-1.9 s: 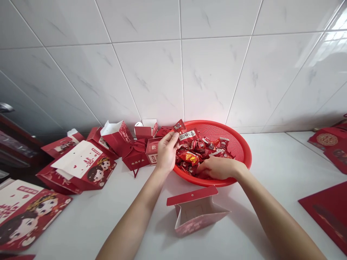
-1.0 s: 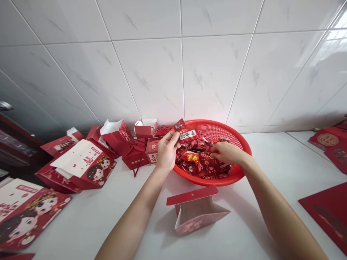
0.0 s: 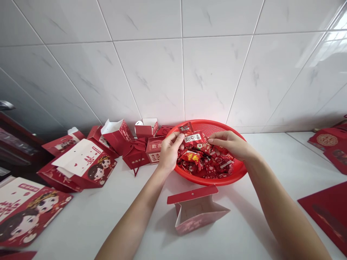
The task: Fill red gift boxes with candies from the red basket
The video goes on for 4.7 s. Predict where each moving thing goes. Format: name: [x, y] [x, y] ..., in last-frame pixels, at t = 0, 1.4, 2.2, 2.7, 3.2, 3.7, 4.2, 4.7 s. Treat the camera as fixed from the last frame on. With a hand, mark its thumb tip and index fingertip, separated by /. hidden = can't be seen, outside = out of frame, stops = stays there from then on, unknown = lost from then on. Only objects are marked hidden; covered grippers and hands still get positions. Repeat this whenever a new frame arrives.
red floral paper gift bag: [197, 212] [200, 225] [195, 216] [200, 215] [201, 219] [208, 226] stops
bunch of red candy packets with white label: [189, 135] [190, 222] [204, 170] [197, 191] hidden hidden hidden hidden
red candy packet with gold and white flowers: [215, 149] [226, 176] [231, 167] [232, 166] [231, 172] [217, 176] [210, 171] [201, 174]
left hand: [188, 134]/[185, 139] [184, 206]/[181, 228] [194, 166]/[199, 170] [193, 180]/[185, 195] [190, 198]/[198, 201] [228, 185]/[225, 169] [209, 169]/[208, 155] [216, 167]/[212, 159]
right hand: [206, 140]/[210, 146] [218, 187]/[222, 183] [215, 170]/[217, 168] [216, 170]/[219, 169] [214, 175]/[221, 175] [227, 158]/[225, 178] [225, 166]/[233, 178] [219, 164]/[218, 176]

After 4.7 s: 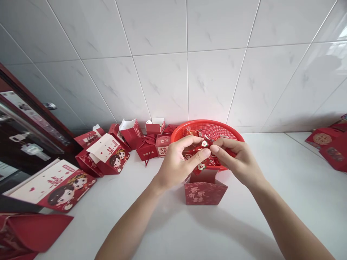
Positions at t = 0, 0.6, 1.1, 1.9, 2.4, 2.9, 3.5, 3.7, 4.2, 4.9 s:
red floral paper gift bag: [204, 189] [204, 189] [204, 189] [204, 189] [204, 189] [204, 189] [205, 191] [208, 194] [209, 192] [210, 199]
red candy packet with gold and white flowers: [200, 154] [197, 154] [195, 157] [186, 152] [196, 160] [206, 163] [217, 167] [217, 171] [213, 187] hidden
small orange-red wrapped candy: hidden [214, 143] [216, 143] [208, 169] hidden hidden hidden hidden hidden hidden
left hand: [210, 148]/[208, 145] [196, 142]/[204, 146] [211, 148]/[211, 152] [189, 142]/[197, 142] [198, 157]/[208, 153] [211, 170]/[212, 142] [202, 182]/[200, 188] [201, 176]/[197, 186] [202, 202]/[205, 186] [208, 207]/[206, 198]
right hand: [211, 144]/[213, 156] [213, 146]/[213, 136] [214, 142]/[217, 144] [212, 165]/[215, 170] [212, 171]/[212, 181] [212, 153]/[218, 162] [224, 151]/[219, 150] [224, 154]/[216, 153] [224, 177]/[220, 186] [227, 197]/[218, 209]

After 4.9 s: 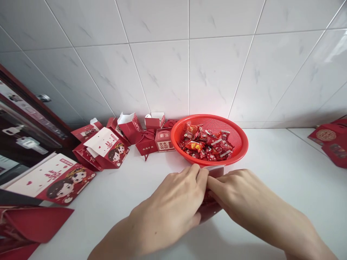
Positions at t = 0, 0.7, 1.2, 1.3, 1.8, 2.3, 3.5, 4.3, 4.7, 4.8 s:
red floral paper gift bag: [210, 195] [211, 194] [212, 196] [211, 191] [207, 187] [204, 186] [206, 176] [211, 171] stops
left hand: [208, 202]/[206, 194] [211, 199]/[207, 191] [199, 194]/[206, 183] [199, 184]/[207, 176] [203, 178]/[209, 172] [192, 171]/[201, 164] [201, 153]/[193, 156] [206, 145]/[205, 142] stops
right hand: [228, 192]/[219, 204] [227, 196]/[226, 210] [231, 178]/[236, 183] [226, 176]/[230, 178] [221, 184]/[220, 176] [219, 173]/[233, 173] [216, 153]/[226, 160] [222, 148]/[224, 152] stops

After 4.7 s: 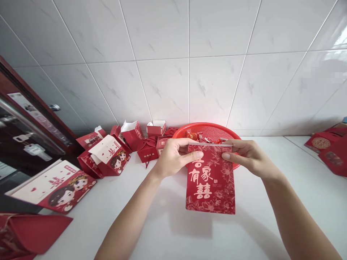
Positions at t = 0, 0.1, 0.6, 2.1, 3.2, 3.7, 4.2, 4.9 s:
red floral paper gift bag: [210, 178] [210, 178] [211, 179] [207, 177] hidden [343, 204] stops
red gift box with cream double-happiness panel and cord handles: [163, 144] [163, 144] [163, 144] [163, 144] [163, 144] [163, 144] [163, 144] [161, 154]
left hand: [206, 153]/[206, 150] [206, 153]/[205, 150] [206, 154]/[205, 149] [206, 152]/[202, 138] [190, 136]/[192, 131] [192, 144]/[194, 142] [150, 128]/[153, 128] [163, 146]/[166, 142]
right hand: [221, 154]/[223, 161] [221, 154]/[223, 161] [221, 152]/[213, 145] [219, 153]/[213, 153] unknown

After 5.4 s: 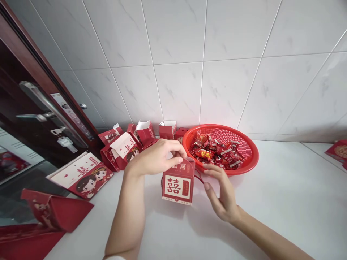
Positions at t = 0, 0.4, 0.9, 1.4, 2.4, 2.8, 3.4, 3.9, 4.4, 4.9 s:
red gift box with cream double-happiness panel and cord handles: [178, 181] [206, 204] [217, 197] [197, 189] [198, 191] [199, 195] [204, 194] [204, 198] [203, 202] [202, 202]
left hand: [181, 158]/[183, 162] [212, 186]/[213, 194] [209, 195]/[208, 205] [207, 214]/[199, 224] [183, 186]/[192, 191] [193, 201]/[208, 186] [194, 199]/[196, 187] [201, 209]/[196, 194] [201, 203]/[202, 197] [188, 203]/[194, 180]
right hand: [208, 182]/[203, 173] [214, 202]/[207, 194] [219, 209]/[206, 199] [211, 211]/[217, 224] [216, 208]/[212, 218] [203, 210]/[195, 208] [221, 200]/[229, 201] [219, 207]/[213, 189] [221, 213]/[211, 189] [222, 215]/[210, 181]

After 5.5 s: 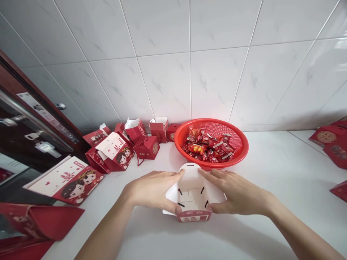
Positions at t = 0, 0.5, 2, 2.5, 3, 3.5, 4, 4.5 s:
left hand: [184, 214]/[189, 177] [184, 213]/[187, 179] [192, 140]/[195, 141] [199, 135]/[196, 138] [201, 135]/[194, 139] [207, 141]/[202, 144] [199, 131]/[199, 137] [197, 131]/[201, 136]
right hand: [209, 207]/[197, 170] [209, 208]/[198, 170] [215, 146]/[214, 140] [220, 148]/[213, 144] [217, 147]/[216, 149] [209, 140]/[209, 142] [213, 138]/[208, 137] [212, 139]/[208, 132]

